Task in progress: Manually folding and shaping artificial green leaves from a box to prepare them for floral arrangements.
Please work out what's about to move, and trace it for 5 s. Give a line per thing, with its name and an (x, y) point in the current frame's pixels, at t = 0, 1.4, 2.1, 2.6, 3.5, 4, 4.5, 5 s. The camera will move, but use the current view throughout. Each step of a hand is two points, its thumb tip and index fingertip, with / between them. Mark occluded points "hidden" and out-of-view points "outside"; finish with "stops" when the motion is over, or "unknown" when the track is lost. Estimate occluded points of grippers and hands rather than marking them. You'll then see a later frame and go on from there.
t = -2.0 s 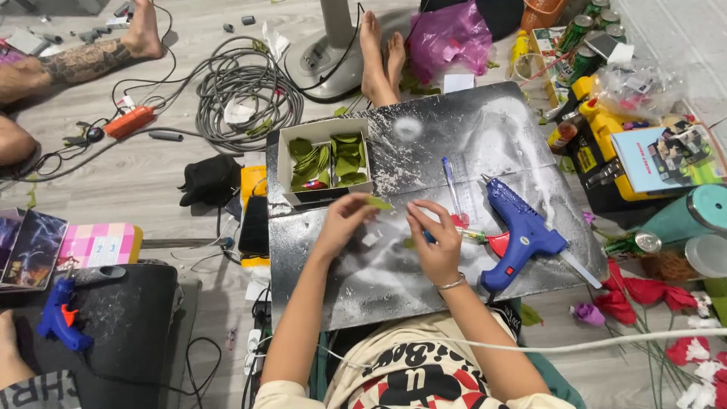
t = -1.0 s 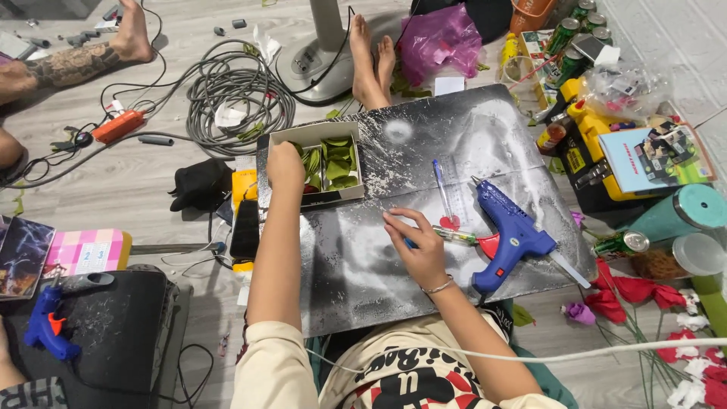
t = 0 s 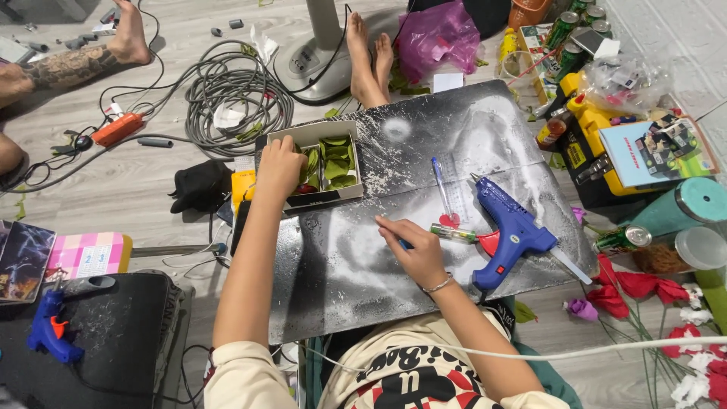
small blue-handled thread snips: (400, 239) (390, 240) (400, 235) (403, 237) (408, 235) (410, 234) (403, 236) (439, 220)
stack of green artificial leaves: hidden hidden (346, 189) (382, 214) (381, 219) (371, 206) (380, 221) (378, 218)
left hand: (300, 163)/(301, 168) (295, 162)/(296, 160) (355, 201)/(346, 174) (381, 224)/(374, 196) (385, 224)/(377, 199) (375, 220)/(362, 195) (385, 231)/(379, 207) (382, 231)/(379, 217)
right hand: (381, 230)/(375, 218) (376, 234)/(370, 223) (388, 228)/(389, 203) (386, 230)/(385, 207) (391, 227)/(381, 213) (396, 226)/(402, 192) (386, 231)/(375, 216) (428, 204)/(427, 189)

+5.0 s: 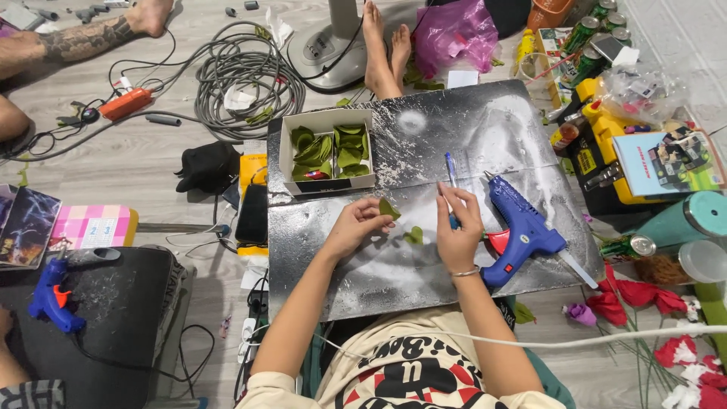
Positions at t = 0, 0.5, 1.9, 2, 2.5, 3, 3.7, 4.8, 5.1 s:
small blue-handled thread snips: (451, 215) (414, 230) (419, 228) (420, 229) (413, 228) (439, 227) hidden (407, 235) (411, 230)
right hand: (441, 199)/(441, 183) (394, 222)/(390, 208) (406, 217)/(401, 204) (407, 216)/(407, 205) (401, 226)/(390, 208) (424, 209)/(424, 200) (403, 217)/(398, 207) (386, 228)/(391, 201) (392, 223)/(388, 209)

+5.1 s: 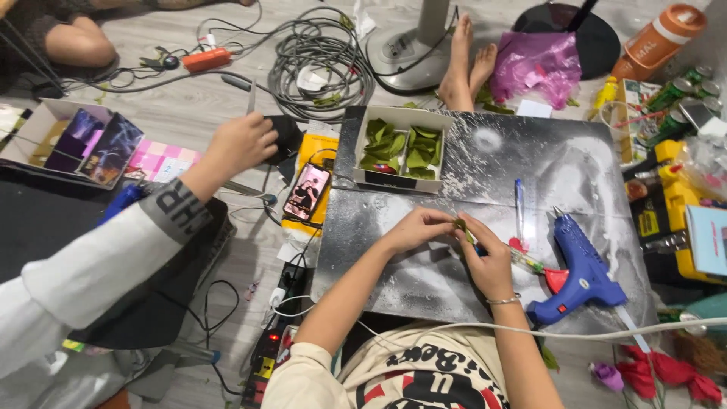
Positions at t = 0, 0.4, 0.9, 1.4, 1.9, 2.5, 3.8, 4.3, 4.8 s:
small blue-handled thread snips: (476, 244) (476, 242) (477, 245) (478, 243) (495, 243) (485, 244) hidden (478, 242) (477, 242)
left hand: (462, 229)/(468, 222) (459, 228)/(463, 223) (459, 231)/(466, 227) (464, 227)/(468, 223) (461, 222)/(463, 220) (461, 229)/(464, 205) (466, 225)/(469, 224) (461, 224)/(466, 219) (460, 223)/(466, 216)
right hand: (457, 233)/(457, 218) (460, 228)/(460, 216) (460, 231)/(456, 216) (460, 228)/(457, 213) (484, 224)/(487, 212) (470, 227)/(469, 214) (476, 227)/(476, 218) (462, 231)/(470, 206) (470, 238)/(461, 214)

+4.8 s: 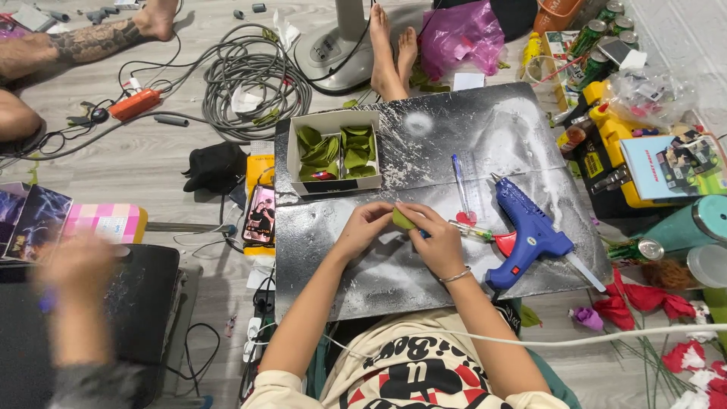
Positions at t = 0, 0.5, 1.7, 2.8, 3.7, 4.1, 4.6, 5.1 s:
stack of green artificial leaves: (403, 218) (401, 218) (406, 211) (405, 210) (407, 214) (397, 201) (406, 215) (409, 221)
left hand: (401, 215)/(406, 207) (401, 215)/(402, 209) (404, 215)/(406, 215) (407, 215)/(406, 215) (408, 219)/(410, 223) (394, 203)/(398, 205) (405, 215)/(409, 215) (404, 219)/(407, 223)
right hand: (413, 227)/(397, 207) (412, 225)/(397, 206) (414, 216)/(409, 203) (415, 218)/(408, 204) (414, 215)/(409, 202) (405, 224)/(417, 188) (415, 222)/(403, 207) (414, 228)/(399, 208)

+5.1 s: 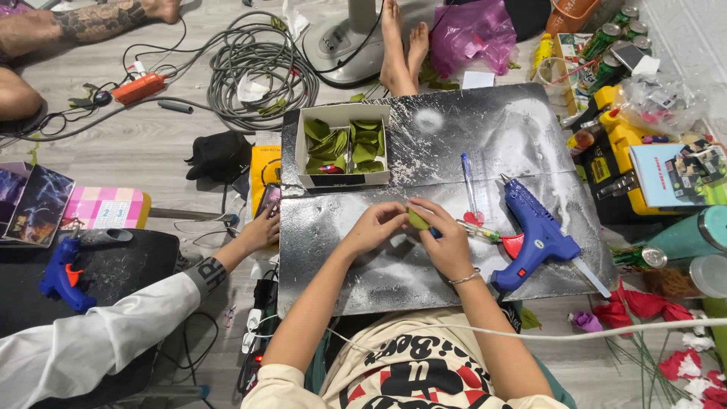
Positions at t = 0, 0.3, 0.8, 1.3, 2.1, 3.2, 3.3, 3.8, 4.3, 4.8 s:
stack of green artificial leaves: (416, 218) (417, 211) (411, 209) (413, 202) (416, 210) (322, 116) (321, 119) (324, 131) hidden hidden
left hand: (411, 217)/(413, 220) (414, 216)/(415, 219) (410, 210)/(413, 212) (411, 207)/(412, 211) (414, 215)/(417, 219) (319, 122)/(319, 119) (318, 126)/(318, 122) (311, 130)/(321, 122) (318, 139)/(325, 133) (318, 131)/(323, 131)
right hand: (420, 226)/(407, 205) (426, 212)/(423, 200) (418, 223)/(408, 202) (426, 211)/(424, 200) stops

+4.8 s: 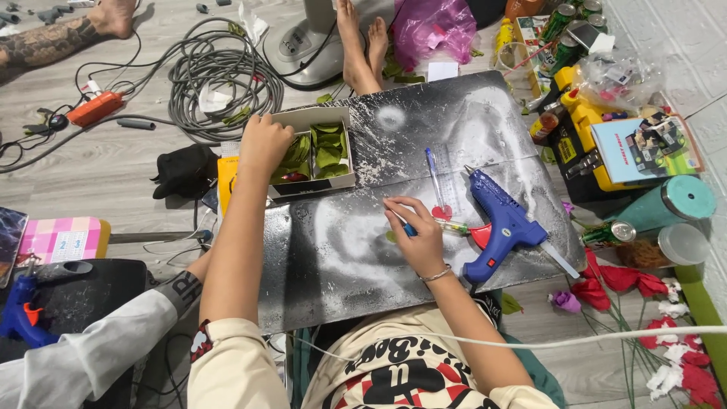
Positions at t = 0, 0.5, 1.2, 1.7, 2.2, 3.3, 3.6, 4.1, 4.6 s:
small blue-handled thread snips: (404, 224) (404, 224) (403, 224) (403, 224) (403, 224) (402, 217) (409, 213) (416, 209) (406, 216)
single green artificial leaf: hidden hidden hidden hidden hidden (382, 215) (384, 210) (395, 204) (387, 209)
left hand: (279, 138)/(284, 138) (277, 143)/(277, 143) (293, 165)/(296, 158) (283, 148)/(286, 142) (280, 149)/(280, 148) (387, 216)/(388, 204) (384, 220)/(384, 202) (311, 166)/(318, 160) (282, 152)/(284, 152)
right hand: (387, 212)/(384, 200) (386, 213)/(383, 202) (385, 212)/(382, 202) (386, 213)/(383, 203) (386, 214)/(383, 202) (385, 217)/(395, 203) (391, 211)/(398, 202) (402, 205)/(407, 201) (391, 211)/(394, 206)

